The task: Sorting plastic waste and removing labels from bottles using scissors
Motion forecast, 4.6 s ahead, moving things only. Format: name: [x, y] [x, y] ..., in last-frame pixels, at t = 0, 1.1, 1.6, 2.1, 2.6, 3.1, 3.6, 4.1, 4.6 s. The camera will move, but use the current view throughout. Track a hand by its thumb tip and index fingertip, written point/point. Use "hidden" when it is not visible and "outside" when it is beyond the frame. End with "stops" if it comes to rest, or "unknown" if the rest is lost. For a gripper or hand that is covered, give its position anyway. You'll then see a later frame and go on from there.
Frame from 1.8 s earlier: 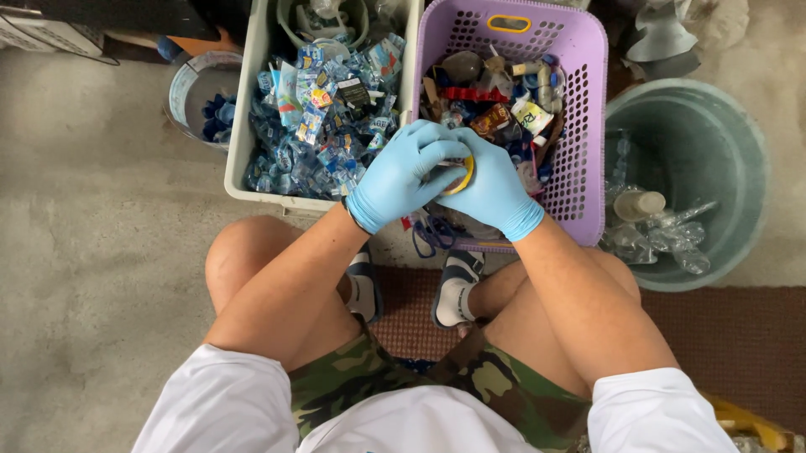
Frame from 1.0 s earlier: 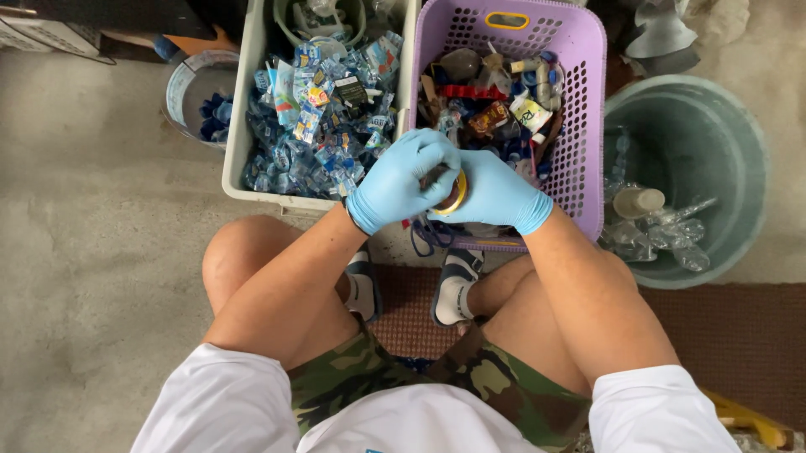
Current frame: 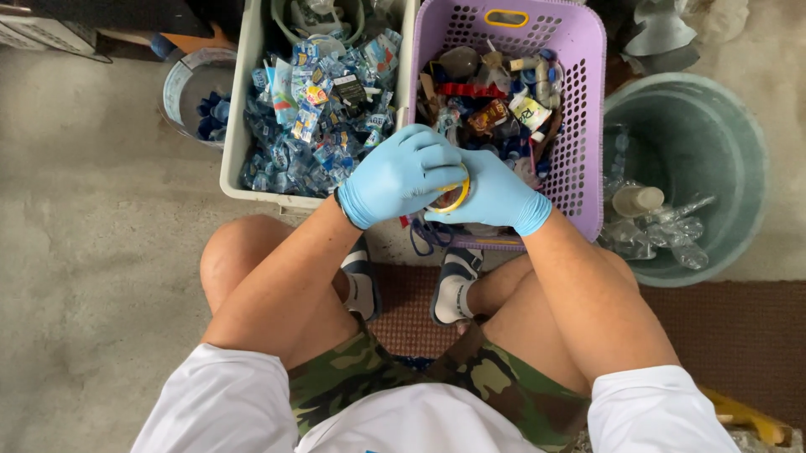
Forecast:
clear plastic cup with yellow rim: [451, 191] [450, 175] [443, 174] [436, 175] [440, 159] [405, 135] [413, 155] [395, 146] [396, 134]
scissors with dark blue handles: [426, 228] [426, 228] [426, 228] [426, 228] [426, 228] [426, 228] [421, 223] [498, 201] [479, 195]
scrap of cup lid film: hidden hidden [312, 77] [304, 98] hidden hidden hidden hidden hidden
left hand: [460, 177]/[466, 172] [452, 155]/[454, 155] [357, 96]/[364, 92] [319, 82]/[317, 82] [422, 203]/[432, 144] [424, 152]/[413, 117] [432, 172]/[416, 141] [418, 157]/[400, 121] [415, 134]/[398, 102]
right hand: [428, 199]/[427, 165] [426, 172]/[433, 154] [426, 195]/[431, 156] [422, 199]/[427, 163] [428, 185]/[438, 103] [425, 202]/[440, 180] [431, 233]/[437, 218] [505, 223]/[477, 197] [500, 217]/[466, 206]

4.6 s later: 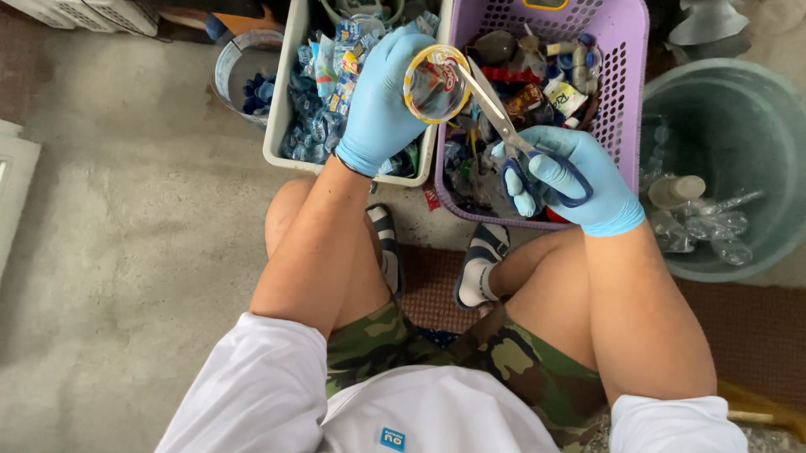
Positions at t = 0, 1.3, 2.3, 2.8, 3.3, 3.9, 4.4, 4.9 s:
clear plastic cup with yellow rim: [436, 86] [401, 64] [422, 57] [474, 104] [467, 132] [469, 142] [475, 136] [478, 129]
scissors with dark blue handles: [515, 140] [463, 183] [449, 185] [455, 201] stops
left hand: [453, 87]/[440, 52] [428, 61]/[401, 33] [445, 78]/[419, 20] [497, 138]/[486, 85] [474, 128]/[482, 98] [480, 117]/[486, 114] [480, 103]/[485, 99] [473, 93]/[476, 90]
right hand: [534, 161]/[500, 158] [469, 193]/[475, 197] [469, 195]/[464, 204] [451, 157]/[466, 108] [445, 162]/[457, 118] [450, 167]/[450, 129] [454, 156]/[466, 121] [464, 129]/[478, 114]

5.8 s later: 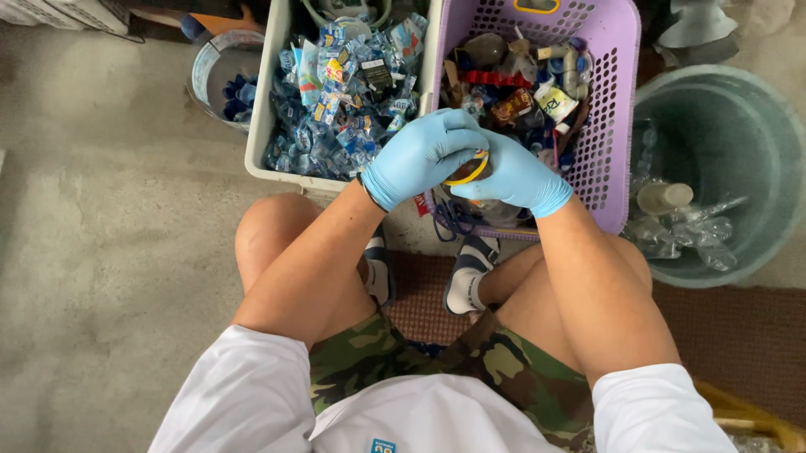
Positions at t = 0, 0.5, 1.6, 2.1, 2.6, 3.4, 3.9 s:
clear plastic cup with yellow rim: [467, 166] [472, 137] [547, 104] [747, 174] [647, 239] [641, 242] [641, 242]
left hand: [476, 145]/[484, 145] [477, 120]/[481, 113] [435, 117]/[434, 102] [475, 191]/[478, 168] [479, 198]/[482, 175] [470, 207]/[472, 183] [452, 200]/[449, 177]
right hand: [453, 180]/[457, 157] [456, 127]/[462, 121] [516, 131]/[554, 58] [774, 151]/[764, 157] [661, 253]/[674, 253] [503, 149]/[514, 136] [504, 111]/[526, 93]

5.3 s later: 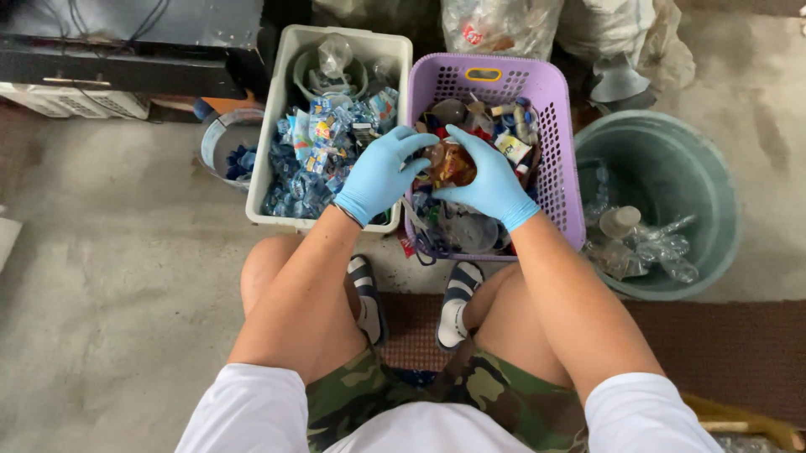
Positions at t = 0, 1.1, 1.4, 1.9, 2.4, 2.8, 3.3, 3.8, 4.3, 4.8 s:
small bottle with brown-orange label: [452, 165] [446, 130] [444, 128] [432, 146] [428, 141] [427, 146] [425, 145] [424, 148] [418, 150] [420, 144]
small dark bottle cap: hidden [428, 117] [423, 118] [411, 137] [406, 130] [407, 135] [404, 137] [395, 137] [401, 146] [392, 139]
left hand: [427, 158]/[437, 138] [438, 126]/[436, 107] [441, 118]/[429, 113] [420, 141]/[421, 121] [418, 137]/[414, 120] [419, 142]/[412, 130] [414, 146]/[415, 126] [413, 135]/[396, 150] [400, 131]/[397, 157] [404, 141]/[402, 123]
right hand: [435, 192]/[447, 128] [433, 143]/[438, 115] [436, 136]/[442, 113] [427, 168]/[420, 135] [419, 157]/[423, 128] [418, 156]/[422, 134] [417, 160]/[419, 132] stops

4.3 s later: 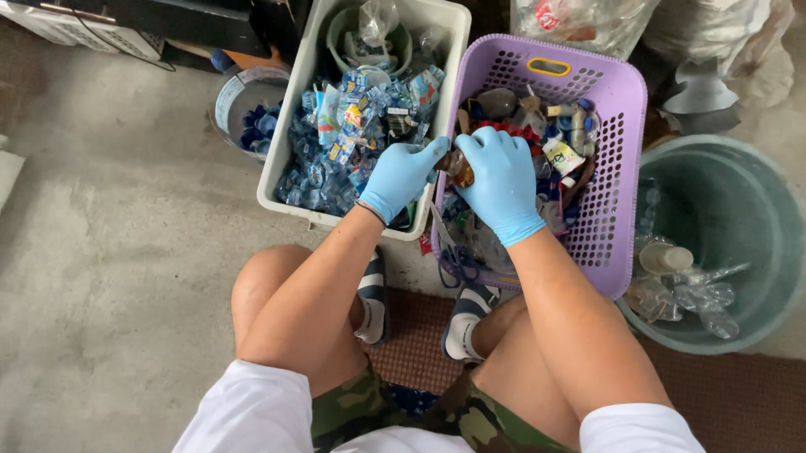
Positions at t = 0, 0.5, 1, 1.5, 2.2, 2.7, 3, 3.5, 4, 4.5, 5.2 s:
scissors with dark blue handles: [451, 252] [451, 252] [451, 252] [451, 252] [451, 252] [451, 252] [451, 252] [451, 252] [446, 246] [452, 241] [491, 241]
small bottle with brown-orange label: [461, 167] [465, 163] [469, 160] [475, 166] [484, 170] [485, 163] [515, 159] [523, 134] [456, 131] [452, 120] [430, 103]
small dark bottle cap: [442, 161] [435, 155] [396, 126] hidden hidden hidden hidden hidden hidden hidden hidden
left hand: [445, 145]/[435, 172] [448, 161]/[449, 137] [413, 123]/[405, 116] [250, 108]/[244, 94] [259, 118]/[253, 119] [300, 88]/[298, 79] [451, 169]/[454, 125] [528, 170]/[527, 128] [455, 122]/[477, 129] [457, 125]/[472, 117] [433, 103]/[449, 95]
right hand: [465, 176]/[464, 144] [461, 178]/[465, 142] [466, 173]/[468, 138] [464, 176]/[472, 145] [467, 182]/[479, 146] [463, 174]/[479, 147] [481, 172]/[504, 140] [582, 180]/[562, 148] [441, 262]/[459, 254] [462, 257]/[464, 254] [491, 261]/[473, 243]

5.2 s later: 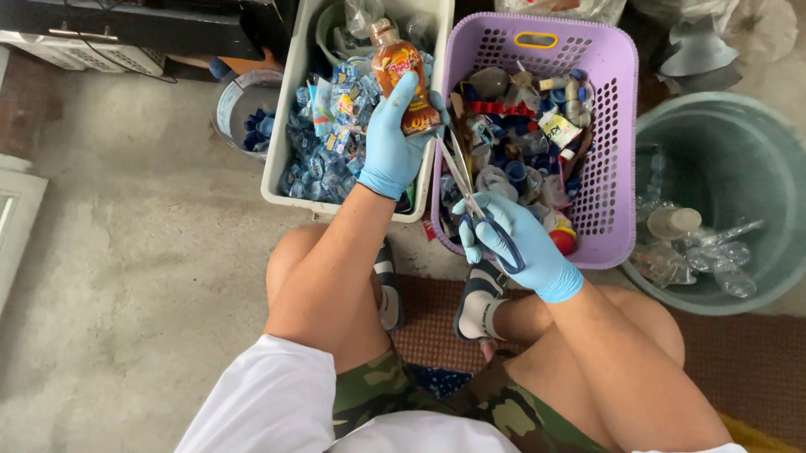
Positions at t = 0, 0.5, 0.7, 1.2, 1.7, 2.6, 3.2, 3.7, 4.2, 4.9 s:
left hand: [408, 79]/[424, 71] [416, 82]/[422, 75] [417, 82]/[424, 76] [398, 85]/[418, 70] [419, 101]/[418, 57] [376, 88]/[418, 71] [378, 87]/[428, 70] [394, 90]/[433, 85] [383, 89]/[432, 84] [382, 93]/[421, 83]
right hand: [475, 226]/[459, 213] [469, 224]/[450, 213] [470, 222]/[451, 213] [466, 225]/[450, 213] [470, 225]/[455, 220] [477, 209]/[454, 216] [479, 216]/[460, 217] [463, 227]/[455, 211] [480, 218]/[461, 216] [478, 216]/[458, 217]

